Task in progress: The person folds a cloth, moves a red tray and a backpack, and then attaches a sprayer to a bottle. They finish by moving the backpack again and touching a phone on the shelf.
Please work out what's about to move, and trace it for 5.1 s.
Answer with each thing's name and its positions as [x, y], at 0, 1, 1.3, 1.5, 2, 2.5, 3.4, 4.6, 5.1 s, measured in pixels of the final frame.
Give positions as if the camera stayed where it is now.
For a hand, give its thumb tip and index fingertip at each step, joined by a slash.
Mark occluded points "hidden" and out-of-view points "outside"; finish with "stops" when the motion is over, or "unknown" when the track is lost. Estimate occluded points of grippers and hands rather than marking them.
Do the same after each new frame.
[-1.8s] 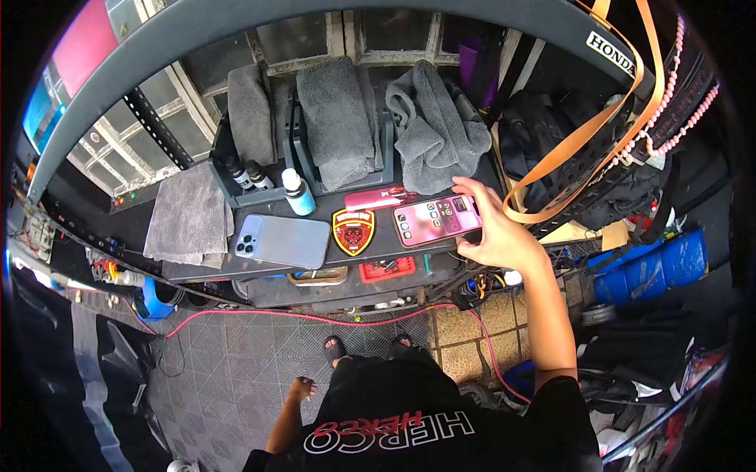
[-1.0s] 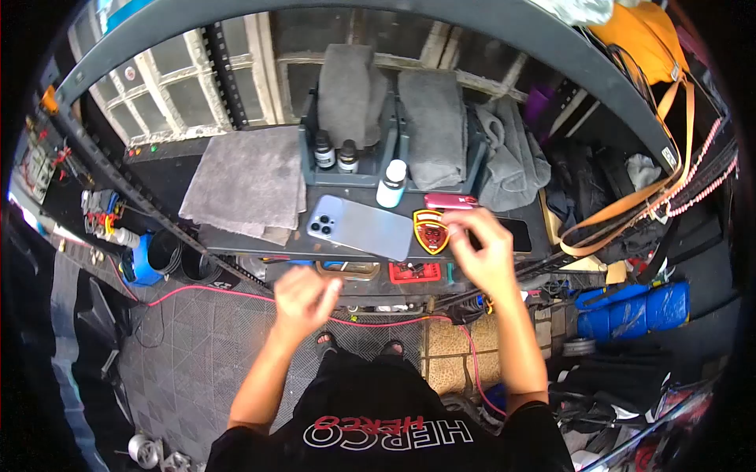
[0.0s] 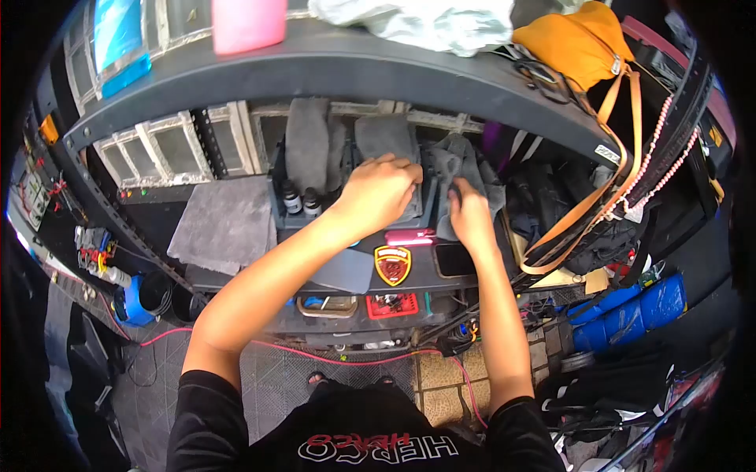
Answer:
dark gray microfiber cloth: [463, 175] [471, 190] [521, 235] [463, 372] [322, 402] [285, 432] [372, 388] [322, 354] [291, 342]
small blue bottle with white cap: [351, 225] [351, 225] [351, 225] [351, 225] [351, 225] [351, 225] [463, 179] [441, 163] [441, 163]
left hand: [410, 187]/[414, 180] [474, 153]/[461, 133] [492, 269]/[461, 224] [420, 368]/[424, 351] [305, 430]/[315, 414] [250, 432]/[248, 414] [352, 398]/[346, 384] [314, 351]/[317, 348] [312, 356]/[311, 348]
right hand: [453, 195]/[455, 185] [478, 233]/[506, 201] [530, 317]/[534, 293] [496, 346]/[495, 314] [324, 425]/[313, 396] [338, 253]/[355, 227] [466, 158]/[476, 157] [339, 352]/[343, 343] [311, 353]/[302, 352]

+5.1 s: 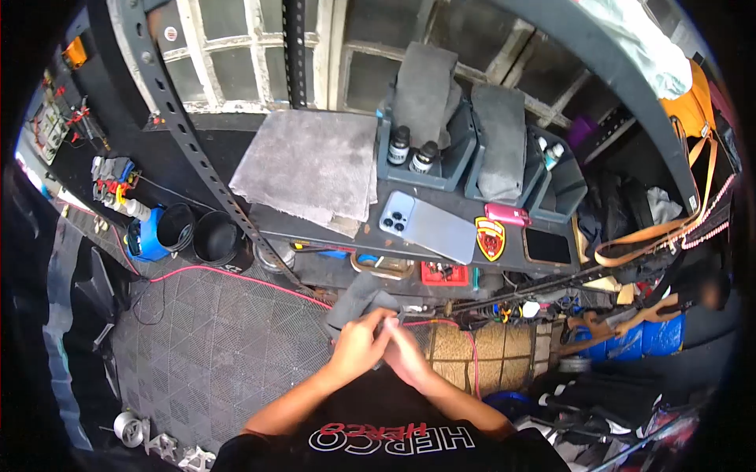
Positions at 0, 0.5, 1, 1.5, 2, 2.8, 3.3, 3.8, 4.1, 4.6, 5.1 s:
dark gray microfiber cloth: [360, 304] [418, 331] [403, 335] [360, 321] [398, 277] [410, 277] [432, 292] [456, 348] [509, 369] [482, 363] [465, 357]
left hand: [392, 324]/[388, 314] [400, 334]/[393, 334] [352, 318]/[351, 308] [300, 282]/[304, 288] [400, 304]/[397, 280] [411, 301]/[413, 290] [425, 328]/[438, 303] [436, 361]/[436, 343] [469, 337]/[492, 345] [458, 364]/[460, 362] [444, 361]/[440, 365]
right hand: [390, 320]/[373, 317] [440, 332]/[432, 319] [484, 334]/[481, 321] [418, 300]/[411, 300] [401, 295]/[400, 282] [412, 305]/[419, 284] [436, 312]/[442, 293] [480, 354]/[471, 341] [528, 337]/[508, 345] [517, 338]/[489, 343] [485, 353]/[480, 342]

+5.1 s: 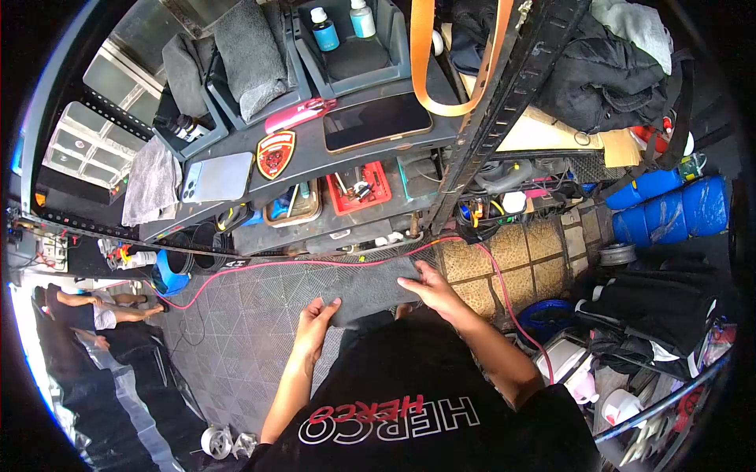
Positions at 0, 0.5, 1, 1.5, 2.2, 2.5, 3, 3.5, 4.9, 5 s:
dark gray microfiber cloth: [371, 290] [368, 302] [367, 304] [415, 277] [398, 293] [372, 288] [390, 265] [357, 275] [348, 315] [350, 316]
left hand: [337, 301]/[333, 306] [336, 307]/[324, 293] [338, 308]/[333, 295] [334, 402]/[325, 390] [332, 414]/[322, 412] [333, 335]/[320, 333] [328, 391]/[329, 383] [335, 274]/[347, 269] [342, 345]/[326, 333] [343, 342]/[324, 331]
right hand: [400, 280]/[402, 267] [395, 288]/[397, 266] [395, 294]/[392, 279] [406, 292]/[401, 281] [407, 291]/[402, 280] [382, 282]/[374, 269] [403, 271]/[397, 257] [376, 261]/[368, 225] [383, 315]/[380, 312] [386, 315]/[383, 310]

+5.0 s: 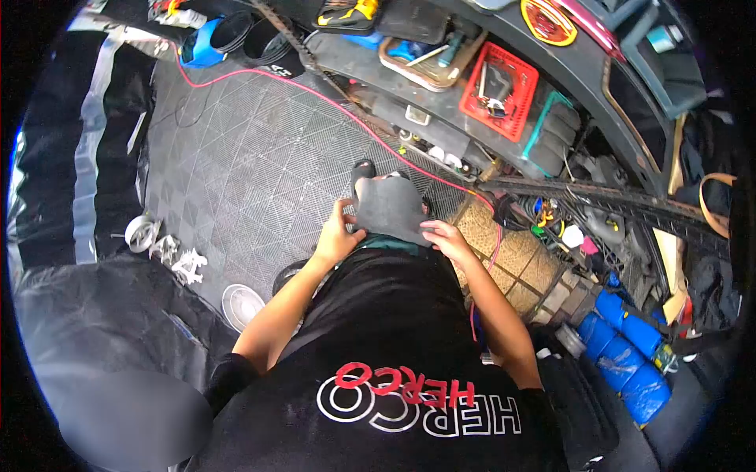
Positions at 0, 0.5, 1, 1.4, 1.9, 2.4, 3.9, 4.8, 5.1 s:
dark gray microfiber cloth: [390, 209] [407, 200] [383, 197] [364, 160] [384, 128] [393, 139] [432, 150] [368, 114] [369, 108]
left hand: [365, 231]/[353, 205] [366, 209]/[368, 193] [343, 161]/[339, 175] [342, 149]/[337, 142] [354, 119]/[349, 94] [367, 113]/[362, 83] [413, 95]/[402, 110] [276, 96]/[278, 85] [261, 43]/[265, 52]
right hand: [423, 234]/[420, 226] [434, 234]/[438, 218] [452, 158]/[414, 162] [390, 160]/[404, 148] [390, 151]/[404, 144] [418, 142]/[432, 150] [507, 151]/[486, 146] [496, 170]/[493, 140] [519, 146]/[525, 141]

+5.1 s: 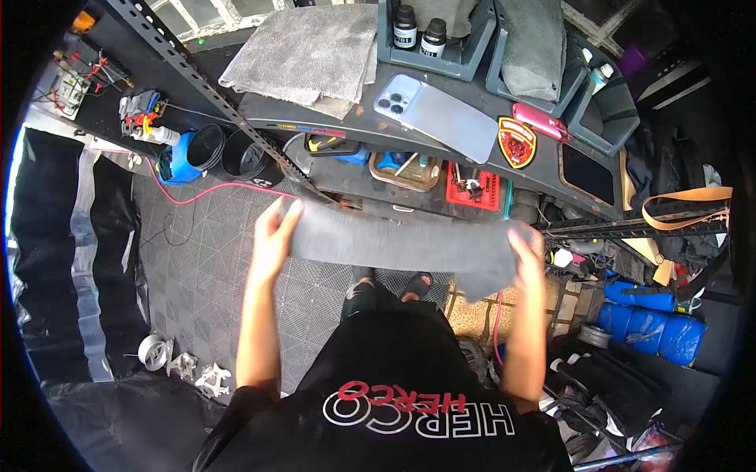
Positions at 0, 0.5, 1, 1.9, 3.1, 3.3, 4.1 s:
dark gray microfiber cloth: [402, 244] [443, 182] [456, 237] [463, 252] [401, 304] [447, 284] [659, 118]
left hand: [297, 201]/[298, 205] [452, 211]/[451, 177] [467, 261]/[485, 213] [422, 215]/[415, 212] [382, 302]/[360, 288] [429, 307]/[429, 277] [665, 140]/[647, 93]
right hand: [508, 235]/[510, 225] [473, 198]/[473, 173] [466, 243]/[473, 197] [494, 246]/[486, 230] [412, 296]/[416, 276] [443, 313]/[432, 254] [676, 113]/[661, 101]

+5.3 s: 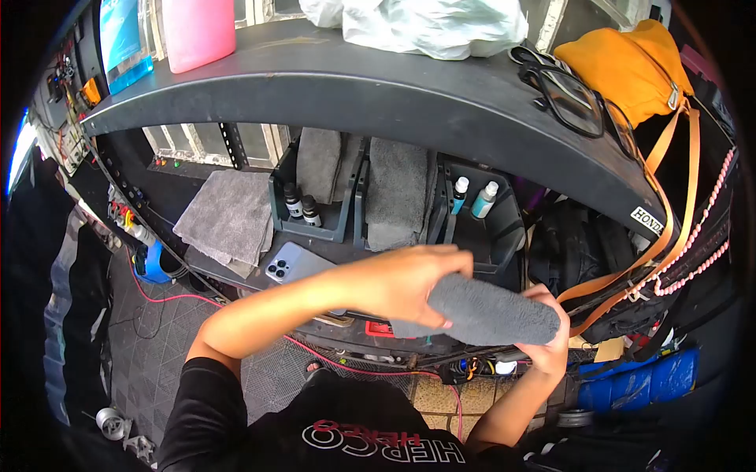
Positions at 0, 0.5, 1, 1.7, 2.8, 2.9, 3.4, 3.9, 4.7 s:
dark gray microfiber cloth: [490, 313] [512, 253] [474, 201] [468, 186] [417, 172] stops
left hand: [445, 323]/[462, 279] [491, 308]/[478, 270] [474, 281]/[476, 271] [456, 257]/[458, 252] [351, 210]/[345, 181] [353, 209]/[347, 183] [343, 209]/[345, 179] [281, 195]/[270, 191] [252, 236]/[250, 206]
right hand: [507, 343]/[524, 302] [559, 242]/[561, 221] [536, 148]/[533, 143] [501, 154]/[515, 139] [429, 211]/[442, 177] [429, 213]/[442, 180] [425, 220]/[436, 185] [346, 212]/[351, 174] [283, 252]/[281, 201]

